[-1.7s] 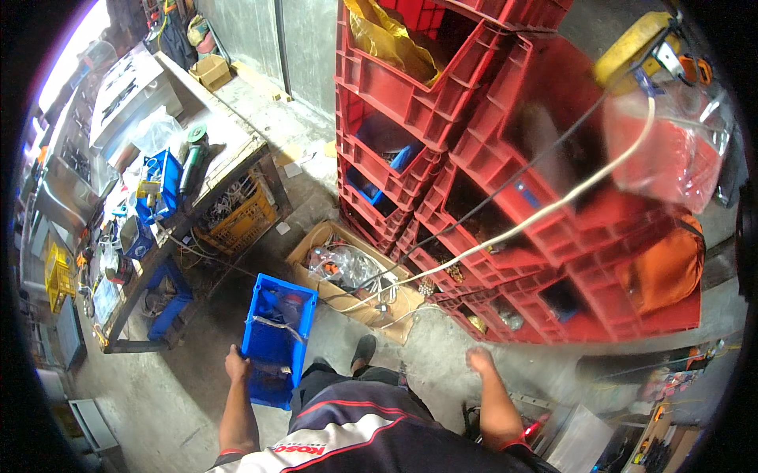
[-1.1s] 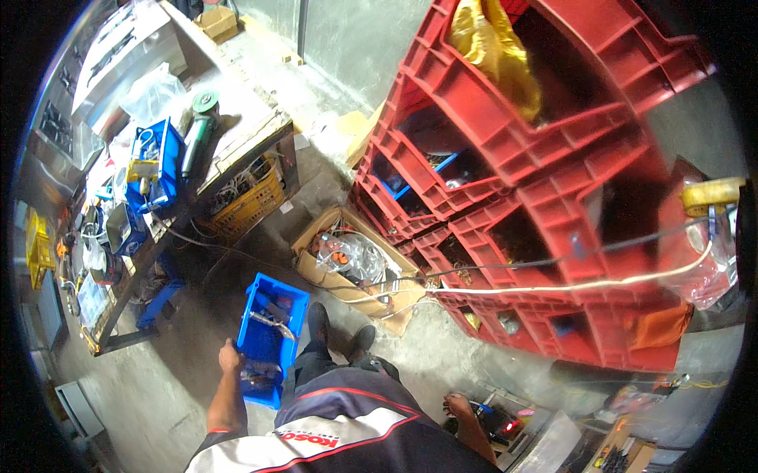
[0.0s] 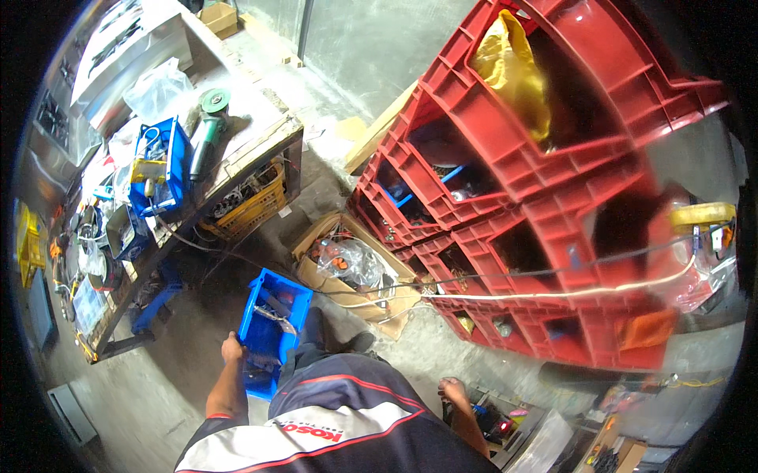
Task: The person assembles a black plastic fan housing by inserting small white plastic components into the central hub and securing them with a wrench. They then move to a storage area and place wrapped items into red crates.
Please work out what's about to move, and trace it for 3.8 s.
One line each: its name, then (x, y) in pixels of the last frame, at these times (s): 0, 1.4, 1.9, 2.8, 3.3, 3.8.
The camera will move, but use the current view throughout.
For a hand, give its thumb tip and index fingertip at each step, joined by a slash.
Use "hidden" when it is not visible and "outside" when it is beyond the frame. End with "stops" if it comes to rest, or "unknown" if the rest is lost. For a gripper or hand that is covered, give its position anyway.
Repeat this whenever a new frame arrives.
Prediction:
blue plastic parts bin: (274, 332) (312, 292) (360, 335) (389, 363) (395, 362) (390, 356)
left hand: (241, 347)/(236, 338) (282, 299)/(279, 292) (336, 357)/(335, 351) (362, 370)/(354, 359) (370, 365)/(360, 356) (366, 359)/(357, 353)
right hand: (440, 379)/(439, 381) (420, 415)/(417, 415) (429, 411)/(426, 413) (416, 369)/(418, 360) (420, 369)/(421, 361) (414, 365)/(417, 358)

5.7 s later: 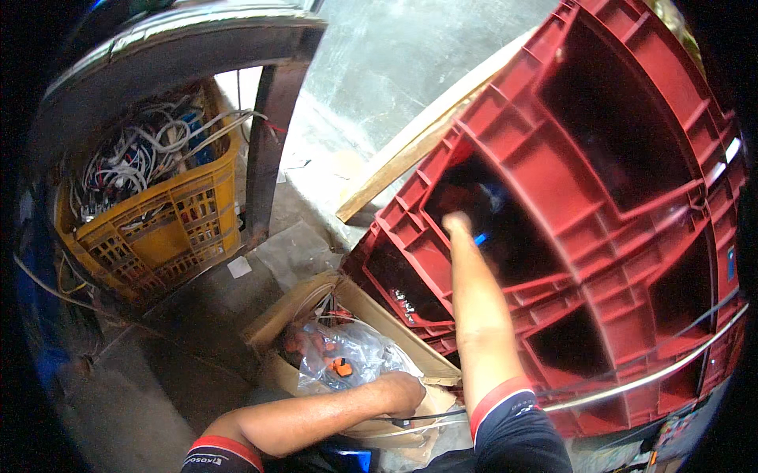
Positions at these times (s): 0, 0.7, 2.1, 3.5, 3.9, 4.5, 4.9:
small greenish plastic-wrapped bundle: hidden (436, 269) (434, 415) (425, 402) (401, 424) (393, 419) (394, 423)
left hand: (397, 415)/(389, 404) (384, 370)/(379, 354) (419, 434)/(428, 383) (410, 414)/(398, 405) (427, 331)/(431, 313) (418, 205)/(405, 193) (430, 202)/(410, 180)
right hand: (410, 219)/(416, 221) (443, 295)/(474, 250) (427, 433)/(467, 406) (424, 419)/(459, 380) (413, 420)/(407, 394) (410, 418)/(397, 406) (404, 418)/(396, 405)

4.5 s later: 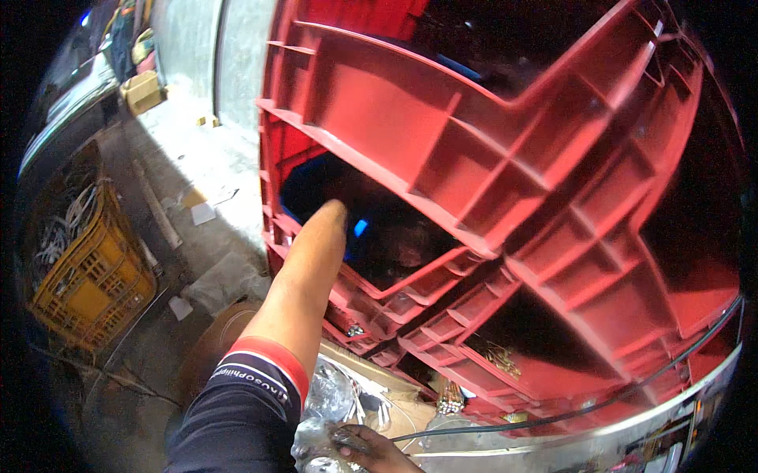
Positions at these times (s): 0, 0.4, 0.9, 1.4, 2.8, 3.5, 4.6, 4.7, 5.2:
small greenish plastic-wrapped bundle: (324, 447) (342, 449) (337, 452) (339, 453) (394, 438) (390, 438) (360, 466) (355, 466) (369, 450)
long white plastic-wrapped bundle: hidden (341, 192) (292, 208) (249, 349) (245, 446) (250, 448) (241, 429) (239, 423) (247, 394)
left hand: (364, 194)/(350, 183) (345, 188)/(329, 167) (271, 206)/(281, 197) (192, 359)/(225, 349) (253, 470)/(217, 467) (259, 468)/(196, 451) (237, 454)/(184, 402) (225, 442)/(190, 389) (213, 395)/(236, 385)
right hand: (338, 450)/(338, 432) (350, 445)/(349, 428) (349, 443)/(351, 424) (352, 434)/(349, 417) (436, 428)/(403, 416) (429, 428)/(394, 416) outside/(408, 442) outside/(411, 468) outside/(408, 411)

